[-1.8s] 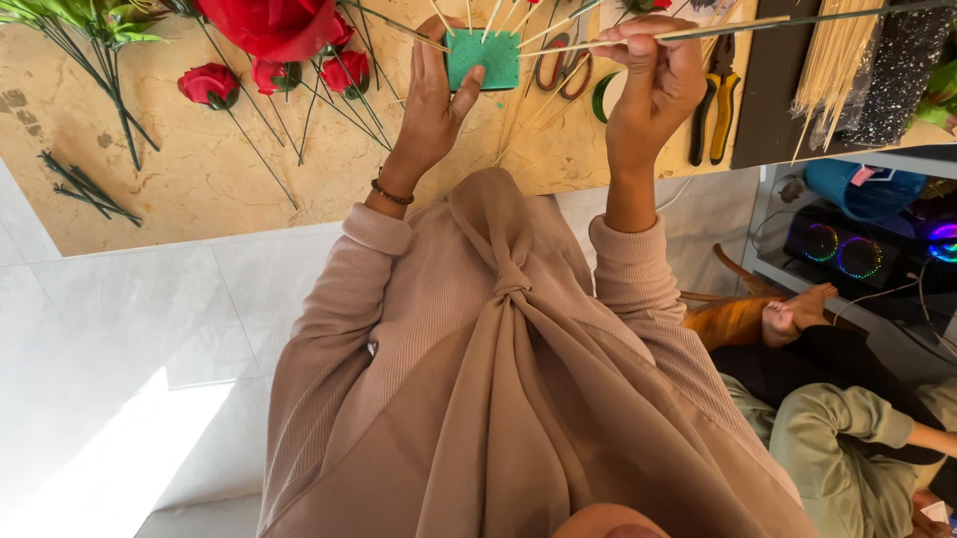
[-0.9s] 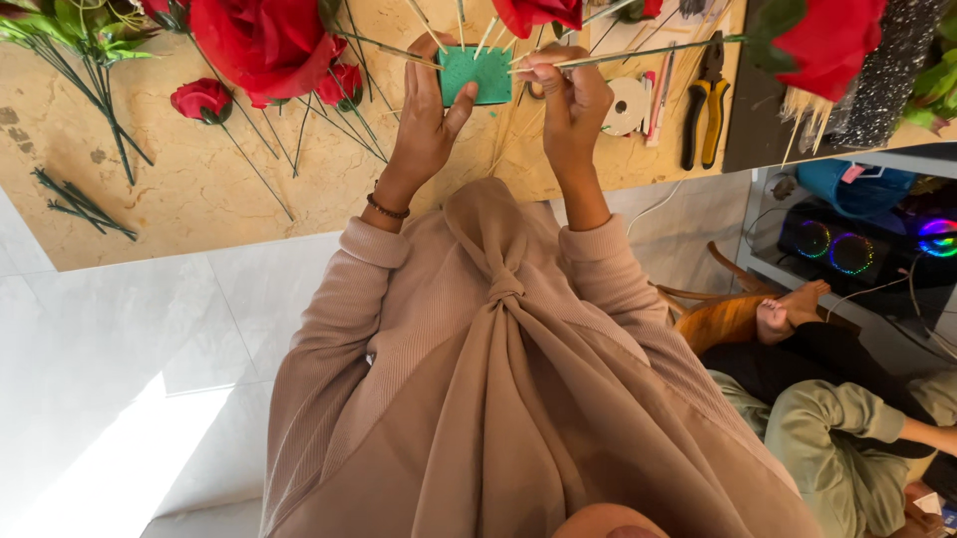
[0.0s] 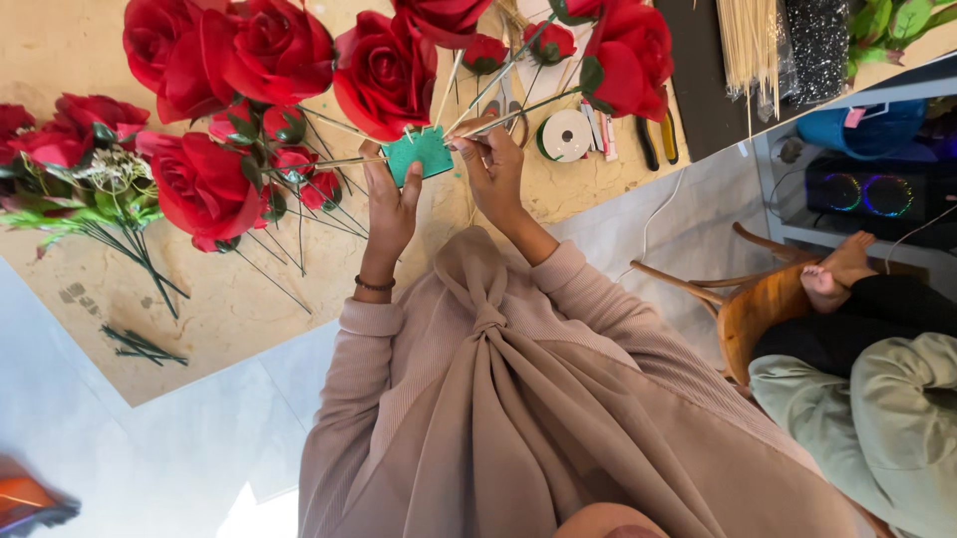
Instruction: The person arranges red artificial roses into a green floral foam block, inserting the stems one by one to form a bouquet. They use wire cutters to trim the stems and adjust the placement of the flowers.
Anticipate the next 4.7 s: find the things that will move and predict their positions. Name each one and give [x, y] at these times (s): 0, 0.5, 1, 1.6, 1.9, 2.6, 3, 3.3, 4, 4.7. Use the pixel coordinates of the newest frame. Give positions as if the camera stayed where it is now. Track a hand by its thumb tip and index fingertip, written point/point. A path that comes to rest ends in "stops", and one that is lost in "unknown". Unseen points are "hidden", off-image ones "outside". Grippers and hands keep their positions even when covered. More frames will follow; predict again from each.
red rose on skewer stem: [621, 63] [595, 70] [581, 60] [540, 86] [522, 115] [640, 147] [652, 165] [632, 149] [532, 155] [723, 136]
left hand: [420, 169]/[388, 135] [422, 170]/[395, 138] [424, 172]/[399, 139] [418, 171]/[400, 154] [417, 169]/[398, 155] [415, 167]/[380, 134] [409, 164]/[368, 129] [408, 164]/[364, 129] [410, 164]/[361, 129] [406, 172]/[395, 157]
right hand: [456, 142]/[455, 140] [454, 145]/[457, 145] [455, 146]/[458, 145] [493, 159]/[516, 181] [491, 160]/[497, 185] [493, 210]/[490, 205] [539, 179]/[534, 170] [522, 170]/[517, 160] [505, 165]/[501, 163] [498, 161]/[495, 161]

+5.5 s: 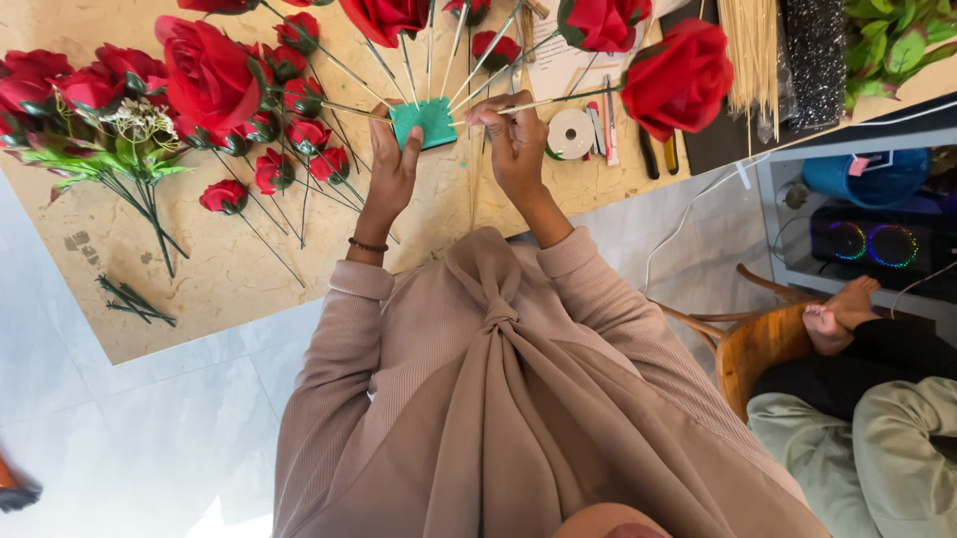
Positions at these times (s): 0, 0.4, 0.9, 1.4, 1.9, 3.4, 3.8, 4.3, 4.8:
red rose on skewer stem: [670, 81] [604, 153] [598, 101] [596, 125] [613, 129] [592, 103] [594, 107] [591, 120] [589, 118]
right hand: [491, 118]/[489, 123] [455, 127]/[457, 131] [466, 130]/[462, 124] [469, 129]/[459, 127] [469, 130]/[458, 129] [466, 131]/[458, 125] [468, 116]/[470, 111] [459, 114]/[463, 119] [468, 135]/[468, 124]

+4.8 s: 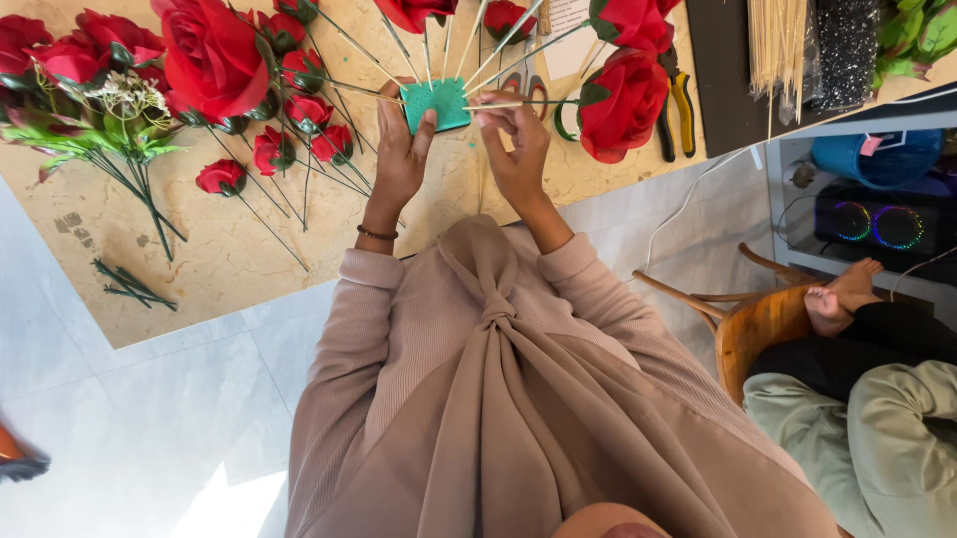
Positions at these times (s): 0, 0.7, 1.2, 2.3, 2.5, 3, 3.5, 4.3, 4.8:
red rose on skewer stem: [616, 105] [602, 117] [577, 82] [589, 99] [599, 101] [611, 109] [615, 99] [584, 92] [584, 92]
right hand: [485, 120]/[485, 108] [487, 116]/[481, 112] [482, 107]/[475, 113] [479, 110]/[477, 113] [479, 110]/[479, 113] [480, 111]/[477, 109] [483, 105]/[482, 112] [632, 47]/[633, 58] unknown

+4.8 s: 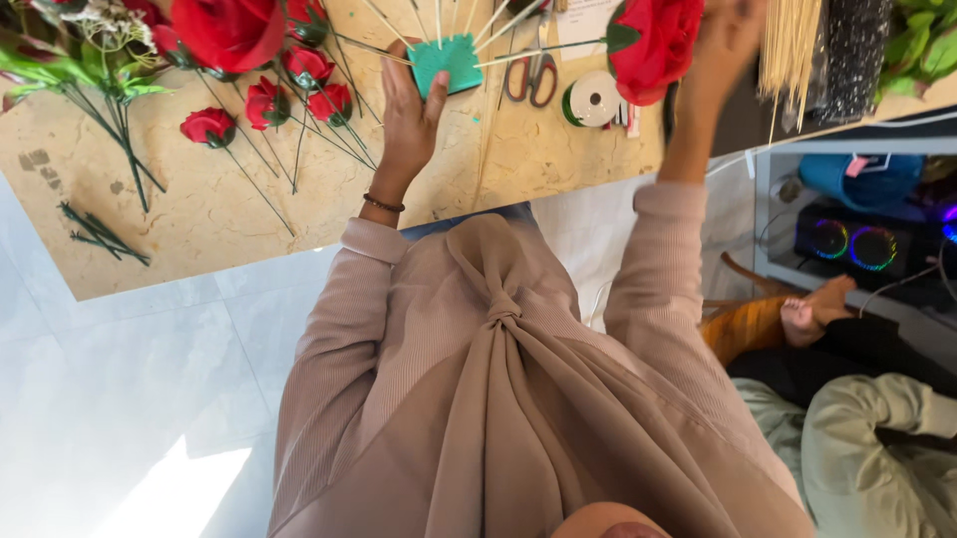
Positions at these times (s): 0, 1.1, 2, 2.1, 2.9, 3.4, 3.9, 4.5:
red rose on skewer stem: hidden [494, 116] [636, 52] stops
large red rose on skewer stem: [230, 28] [230, 28] hidden hidden [235, 5] outside outside outside
left hand: [446, 76]/[424, 42] [449, 72]/[405, 24] [435, 70]/[400, 25] [436, 69]/[395, 28] [394, 56]/[397, 70] [354, 40]/[364, 48] [311, 34]/[328, 37] [322, 30]/[344, 37]

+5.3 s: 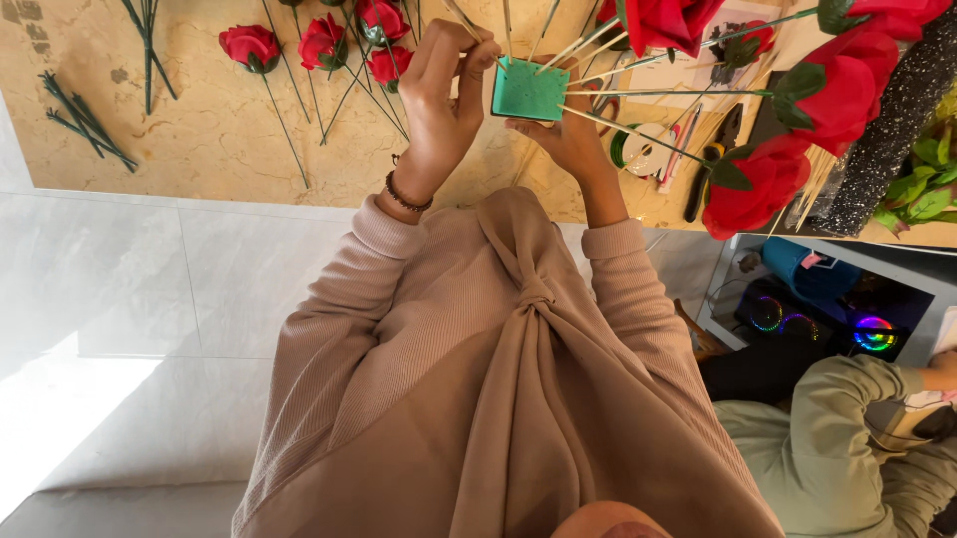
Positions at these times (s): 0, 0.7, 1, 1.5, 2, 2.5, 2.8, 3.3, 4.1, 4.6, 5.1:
large red rose on skewer stem: [461, 15] outside outside [359, 14] outside outside outside outside outside outside outside
left hand: [482, 51]/[482, 65] [484, 54]/[483, 67] [482, 60]/[485, 71] [484, 61]/[487, 73] [486, 68]/[489, 76] [493, 66]/[485, 84] [498, 65]/[492, 79] [483, 56]/[480, 50] [438, 14]/[441, 44] [473, 36]/[473, 44] [504, 62]/[507, 58]
right hand: [505, 123]/[529, 68] [504, 128]/[528, 70] [501, 129]/[523, 74] [498, 129]/[518, 74] [499, 127]/[520, 72] [497, 128]/[530, 59] [496, 130]/[549, 37] [498, 131]/[553, 37] [499, 131]/[524, 77] [500, 131]/[525, 76] [499, 131]/[551, 38]

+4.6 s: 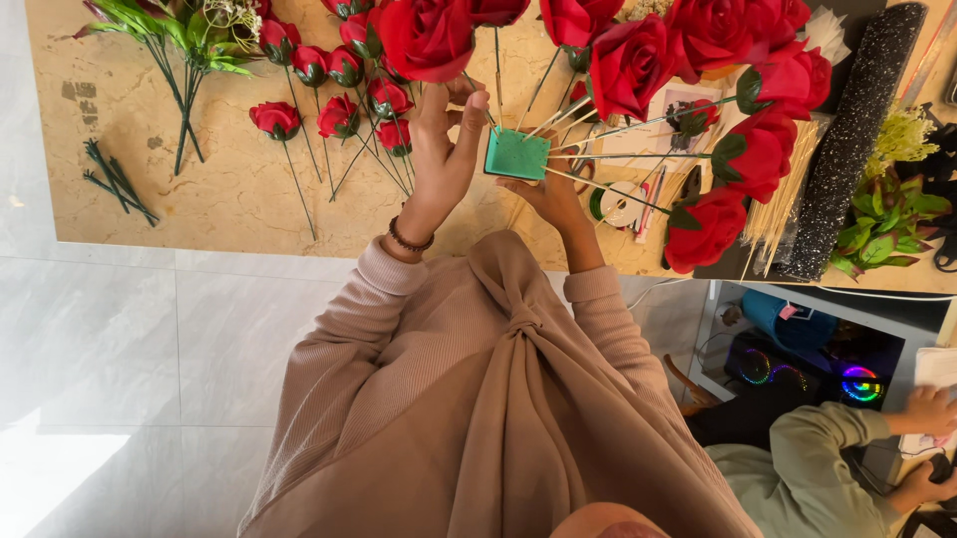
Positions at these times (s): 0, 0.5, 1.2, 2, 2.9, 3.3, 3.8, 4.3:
large red rose on skewer stem: [428, 36] [434, 33] [419, 39] [395, 25] [427, 41] stops
left hand: [480, 106]/[478, 112] [502, 128]/[504, 125] [496, 129]/[486, 137] [494, 121]/[483, 132] [497, 129]/[487, 133] [497, 129]/[489, 131] [481, 54]/[490, 25] [448, 47]/[462, 61]
right hand: [497, 185]/[517, 141] [496, 187]/[538, 112] [497, 185]/[522, 131] [493, 184]/[543, 107] [493, 186]/[542, 110] [494, 185]/[540, 110] [497, 184]/[514, 139] [496, 184]/[515, 139]

